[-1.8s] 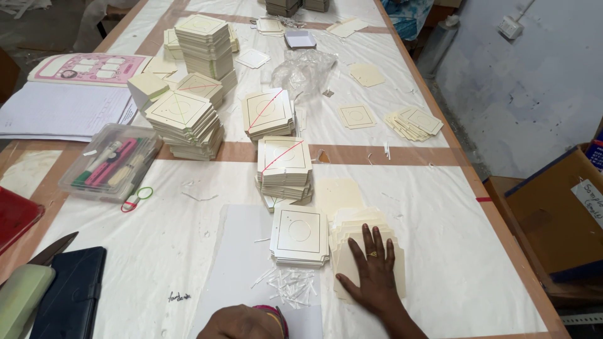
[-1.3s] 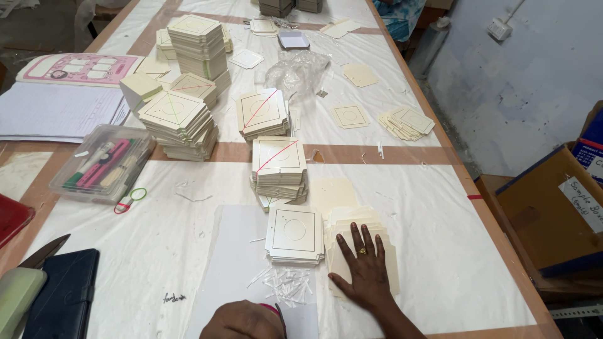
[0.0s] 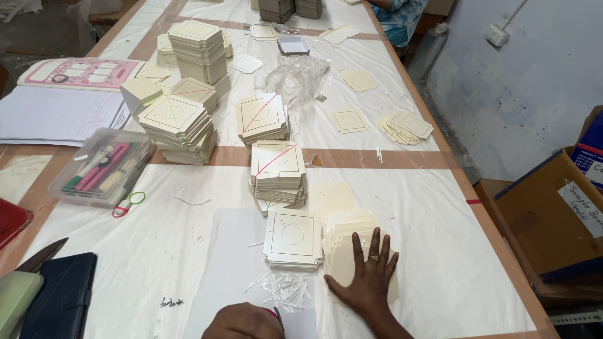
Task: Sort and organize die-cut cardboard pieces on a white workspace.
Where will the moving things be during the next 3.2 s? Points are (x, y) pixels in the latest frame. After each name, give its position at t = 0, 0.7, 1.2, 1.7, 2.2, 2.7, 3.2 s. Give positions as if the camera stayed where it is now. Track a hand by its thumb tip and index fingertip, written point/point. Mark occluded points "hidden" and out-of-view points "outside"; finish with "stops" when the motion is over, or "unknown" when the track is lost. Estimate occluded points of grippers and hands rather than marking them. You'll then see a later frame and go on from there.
right hand: (327, 279)/(357, 229) (325, 279)/(361, 228) (322, 280)/(365, 229) (325, 281)/(363, 230) (327, 276)/(368, 228) (324, 273)/(361, 227) (323, 266)/(356, 221)

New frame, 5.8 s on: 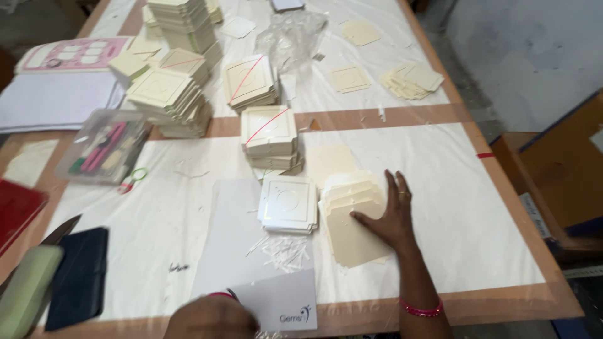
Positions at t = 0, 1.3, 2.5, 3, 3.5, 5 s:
right hand: (352, 219)/(389, 173) (389, 192)/(394, 187) (390, 193)/(391, 193) (389, 193)/(390, 192) (389, 193)/(389, 192) (387, 198)/(387, 198)

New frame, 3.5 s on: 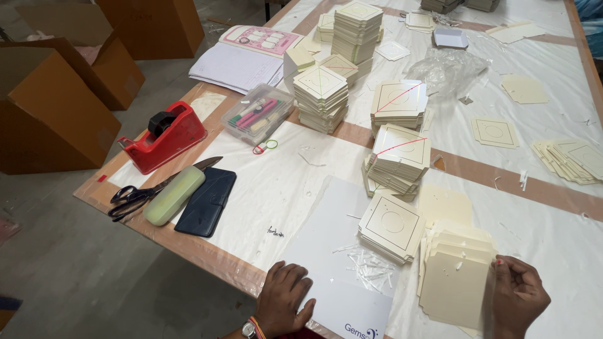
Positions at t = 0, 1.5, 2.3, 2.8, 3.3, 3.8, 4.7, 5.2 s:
small stack of printed die-cut cards: (392, 222) (392, 222) (395, 236) (395, 235) (398, 232) outside outside (387, 331)
left hand: (312, 302)/(308, 283) (367, 260)/(404, 209) (371, 260)/(414, 208) (371, 258)/(412, 209) (378, 256)/(410, 203) outside/(415, 332) outside/(419, 316) (333, 278)/(348, 244)

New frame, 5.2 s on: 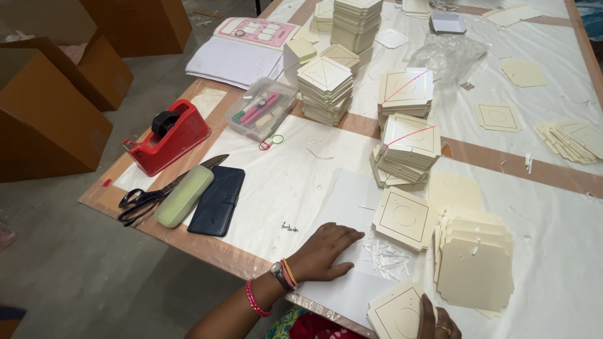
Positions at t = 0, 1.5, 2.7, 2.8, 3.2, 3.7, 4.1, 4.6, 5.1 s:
small stack of printed die-cut cards: (400, 315) (396, 314) (392, 290) (391, 289) (390, 289) (392, 292) (395, 287) stops
thin white strip: hidden hidden hidden hidden hidden hidden (356, 245) (396, 314) (403, 316)
left hand: (348, 267)/(362, 233) (362, 287)/(366, 243) (354, 249)/(366, 237) (351, 243)/(361, 231) (357, 242)/(357, 230) (353, 229)/(353, 226) (356, 242)/(360, 244) (393, 318)/(394, 316) (400, 323)/(403, 319)
right hand: (418, 316)/(428, 298) (370, 338)/(419, 296) (365, 310)/(415, 284) (365, 309)/(415, 284) (364, 309)/(415, 285) (379, 313)/(414, 296) (392, 319)/(405, 308) (402, 319)/(398, 315) (411, 316)/(405, 313)

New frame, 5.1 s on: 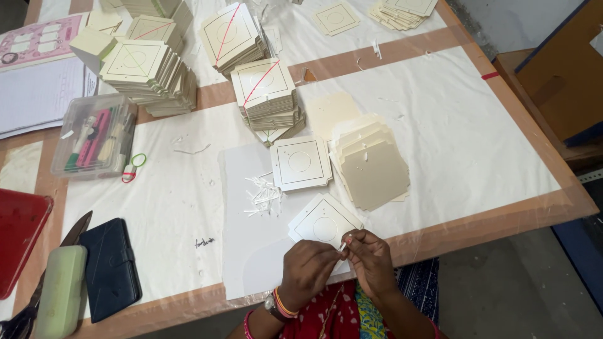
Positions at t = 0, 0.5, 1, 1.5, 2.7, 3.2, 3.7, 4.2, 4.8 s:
thin white strip: (342, 248) (342, 246) (337, 247) (333, 242) (330, 249) (330, 251) (328, 248) (329, 248) (337, 250)
left hand: (339, 259)/(338, 255) (338, 259)/(338, 254) (333, 254)/(332, 247) (332, 251)/(331, 247) (327, 252)/(328, 249) (327, 256)/(327, 247) (324, 250)/(324, 249) (327, 249)/(328, 251) (332, 254)/(331, 250)
right hand: (352, 239)/(347, 240) (350, 237)/(346, 239) (342, 243)/(337, 239) (338, 248)/(332, 244) (332, 254)/(329, 250) (334, 256)/(331, 253) (329, 257)/(330, 245) (334, 251)/(335, 244) (340, 253)/(335, 246)

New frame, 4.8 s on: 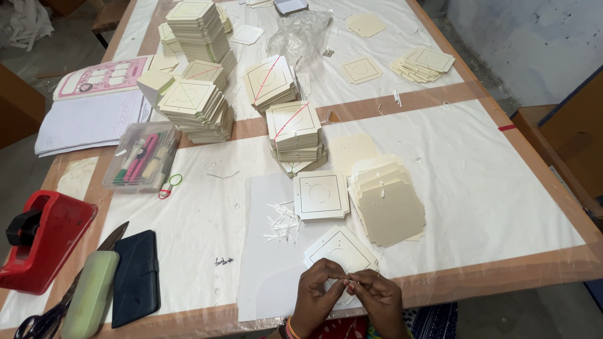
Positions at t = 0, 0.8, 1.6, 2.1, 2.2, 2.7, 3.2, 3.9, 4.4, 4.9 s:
thin white strip: (351, 281) (351, 283) (355, 280) (361, 286) (363, 288) (366, 283) (366, 285) (368, 284) (370, 284) (372, 287)
single printed die-cut card: hidden hidden (338, 260) (355, 271) (366, 274) (368, 277) (368, 281) (364, 291) (367, 286) (369, 289)
left hand: (346, 282)/(346, 279) (341, 280)/(337, 275) (340, 283)/(302, 242) (339, 283)/(340, 264) (345, 293)/(350, 275) (353, 296)/(360, 277) (357, 297)/(365, 281) (363, 285)/(368, 282) stops
right hand: (353, 285)/(349, 277) (352, 286)/(350, 282) (354, 280)/(353, 278) (362, 287)/(361, 283) (365, 290)/(366, 285) (366, 283)/(368, 279) (366, 283)/(370, 281) (370, 287)/(372, 283) (374, 289)/(374, 285) (375, 291)/(374, 279)

